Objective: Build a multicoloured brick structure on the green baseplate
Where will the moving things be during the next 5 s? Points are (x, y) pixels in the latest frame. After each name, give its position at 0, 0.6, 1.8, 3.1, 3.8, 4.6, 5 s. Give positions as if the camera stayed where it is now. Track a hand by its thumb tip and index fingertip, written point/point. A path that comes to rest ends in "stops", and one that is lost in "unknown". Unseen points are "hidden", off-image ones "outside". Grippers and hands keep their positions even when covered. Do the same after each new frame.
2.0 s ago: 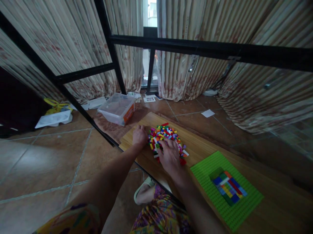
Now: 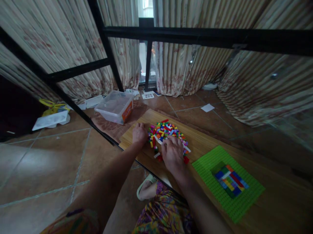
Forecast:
long white brick: (158, 140) (207, 180) (236, 179) (237, 179) (231, 183) (230, 187) (234, 188)
right hand: (163, 144)/(162, 146) (210, 185)/(207, 185) (245, 187)/(242, 183) (245, 186)/(242, 183) (240, 192)/(235, 190) (237, 194)/(230, 190) (241, 196)/(235, 191)

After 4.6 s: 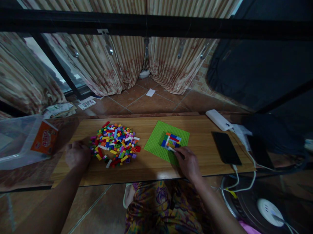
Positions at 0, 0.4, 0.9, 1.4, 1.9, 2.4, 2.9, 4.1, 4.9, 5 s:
long white brick: (172, 150) (174, 148) (181, 147) (178, 147) (178, 148) (177, 147) (178, 149) (177, 150) (179, 146) (178, 145)
left hand: (83, 145)/(82, 143) (83, 145)/(82, 143) (83, 145)/(83, 144) (83, 145)/(82, 144) (83, 145)/(83, 144) (75, 152)/(74, 146) (175, 156)/(176, 145) (175, 154)/(177, 145) (178, 152)/(180, 150) (178, 152)/(180, 150)
right hand: (176, 151)/(173, 151) (178, 151)/(176, 149) (181, 149)/(182, 144) (177, 149)/(178, 144) (175, 153)/(180, 144) (182, 153)/(180, 144) (180, 147)/(176, 144) (179, 148)/(176, 146) (183, 146)/(179, 144) (184, 143)/(180, 141)

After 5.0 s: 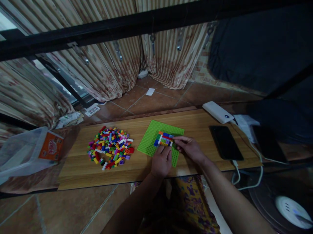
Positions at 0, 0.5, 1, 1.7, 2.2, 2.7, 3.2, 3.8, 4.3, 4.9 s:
green baseplate with brick structure: (161, 141) (161, 141) (162, 142) (164, 145) (165, 147) (160, 150) stops
small pink brick: hidden hidden hidden hidden hidden hidden hidden (120, 154) (116, 155) (118, 167)
left hand: (170, 152)/(173, 149) (171, 154)/(174, 144) (172, 154)/(173, 145) (163, 156)/(159, 141) (163, 165)/(159, 150) (154, 172)/(153, 160) (112, 179)/(113, 172) (111, 175)/(113, 169) (110, 171)/(111, 164) (117, 165)/(120, 162)
right hand: (175, 142)/(173, 141) (177, 141)/(175, 141) (176, 141)/(174, 141) (175, 133)/(177, 134) (173, 133)/(175, 134) (170, 137)/(172, 135) (117, 159)/(111, 158) (119, 156)/(118, 157) (113, 156)/(116, 154) (114, 168)/(115, 166)

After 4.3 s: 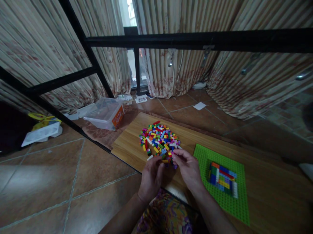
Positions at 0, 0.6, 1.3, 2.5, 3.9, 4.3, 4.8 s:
small pink brick: (173, 154) (174, 169) (217, 187) (175, 166) (171, 164) hidden hidden
left hand: (163, 165)/(163, 159) (178, 167)/(176, 164) (170, 151)/(169, 149) (139, 141)/(141, 134) (142, 141)/(145, 136) stops
right hand: (173, 154)/(172, 153) (177, 169)/(175, 166) (226, 189)/(222, 184) (180, 168)/(176, 166) (171, 165)/(169, 164) (169, 159)/(167, 157) (167, 151)/(164, 150)

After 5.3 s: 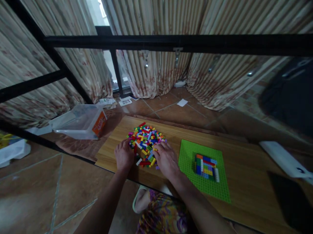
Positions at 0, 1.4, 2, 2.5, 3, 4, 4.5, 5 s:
small yellow brick: (155, 149) (218, 165) (218, 164) (217, 165) (215, 164) (215, 161) stops
right hand: (155, 152)/(153, 151) (221, 168)/(216, 163) (218, 165)/(216, 164) (219, 165)/(218, 166) (217, 165)/(216, 165) (219, 164)/(218, 167) (230, 171)/(223, 170) (218, 180)/(218, 175)

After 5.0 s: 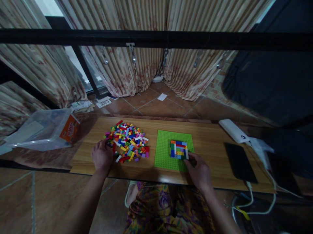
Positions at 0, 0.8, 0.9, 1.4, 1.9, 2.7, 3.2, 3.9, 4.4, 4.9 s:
long red brick: (119, 123) (119, 123) (119, 123) (119, 123) (119, 125) (123, 133) (124, 134) (174, 160) (185, 155) (180, 152)
left hand: (107, 146)/(108, 140) (107, 147)/(109, 140) (107, 147)/(109, 140) (108, 148)/(111, 143) (106, 150)/(111, 149) (106, 151)/(110, 149) (106, 150)/(110, 148) (106, 148)/(109, 147) stops
right hand: (187, 159)/(187, 155) (188, 157)/(190, 154) (189, 157)/(191, 154) (158, 148)/(159, 145) (120, 123)/(118, 122) (120, 134)/(118, 135) (121, 133)/(120, 132) (176, 163)/(173, 160) (191, 156)/(188, 154) (186, 154)/(180, 152)

